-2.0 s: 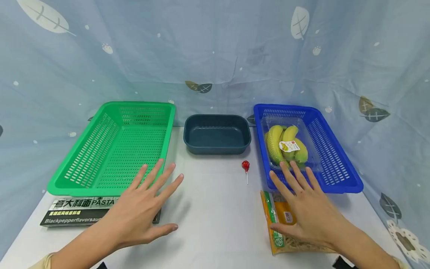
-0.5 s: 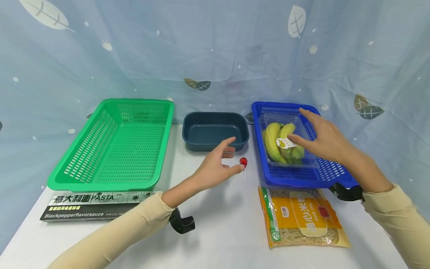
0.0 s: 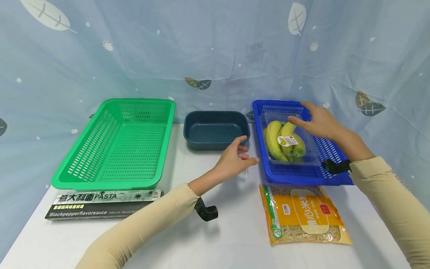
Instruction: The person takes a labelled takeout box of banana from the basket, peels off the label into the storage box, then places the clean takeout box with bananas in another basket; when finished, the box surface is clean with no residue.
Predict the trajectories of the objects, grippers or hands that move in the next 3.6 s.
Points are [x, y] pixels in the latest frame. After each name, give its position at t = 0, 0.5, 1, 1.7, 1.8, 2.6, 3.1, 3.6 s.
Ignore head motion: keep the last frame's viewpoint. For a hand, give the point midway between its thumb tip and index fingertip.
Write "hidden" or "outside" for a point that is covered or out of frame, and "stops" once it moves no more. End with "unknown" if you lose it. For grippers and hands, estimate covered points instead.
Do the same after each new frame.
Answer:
clear plastic box of bananas: [288, 140] [288, 140] [288, 140] [288, 139] [287, 139] [295, 131] [297, 122] [286, 114]
white label sticker with banana picture: [288, 140] [288, 140] [288, 140] [288, 142] [287, 142] [295, 131] [297, 122] [284, 114]
left hand: [252, 147] [260, 147] [265, 151] [265, 152] [264, 152] [265, 152] [259, 143] [259, 136]
right hand: [296, 109] [296, 107] [299, 111] [296, 118] [296, 118] [313, 108] [323, 95] [315, 89]

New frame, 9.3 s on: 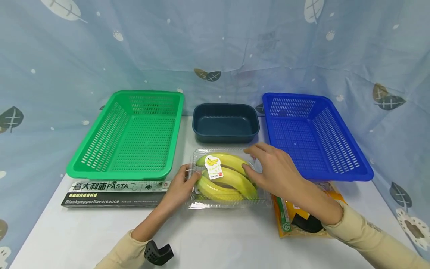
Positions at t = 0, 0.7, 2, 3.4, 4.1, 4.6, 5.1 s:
white label sticker with banana picture: [214, 167] [214, 167] [215, 170] [226, 174] [238, 160] [237, 141] [236, 129]
left hand: [194, 169] [194, 169] [196, 169] [192, 168] [194, 156] [190, 122] [195, 111]
right hand: [242, 161] [223, 152] [213, 161] [229, 175] [243, 161] [241, 138] [236, 125]

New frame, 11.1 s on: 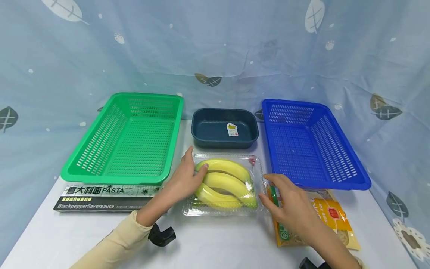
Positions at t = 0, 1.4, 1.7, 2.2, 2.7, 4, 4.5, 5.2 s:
clear plastic box of bananas: [224, 184] [226, 186] [229, 189] [232, 182] [231, 177] [205, 151] [182, 140] [158, 125]
left hand: [196, 155] [197, 159] [197, 160] [196, 158] [191, 162] [165, 151] [143, 146] [118, 135]
right hand: [261, 187] [262, 191] [266, 193] [274, 183] [275, 164] [254, 124] [228, 106] [196, 84]

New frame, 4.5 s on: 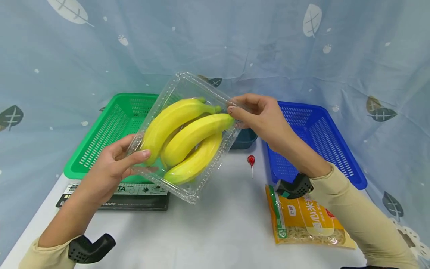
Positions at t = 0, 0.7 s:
clear plastic box of bananas: [184, 138] [161, 124]
left hand: [146, 145] [121, 134]
right hand: [228, 107] [198, 85]

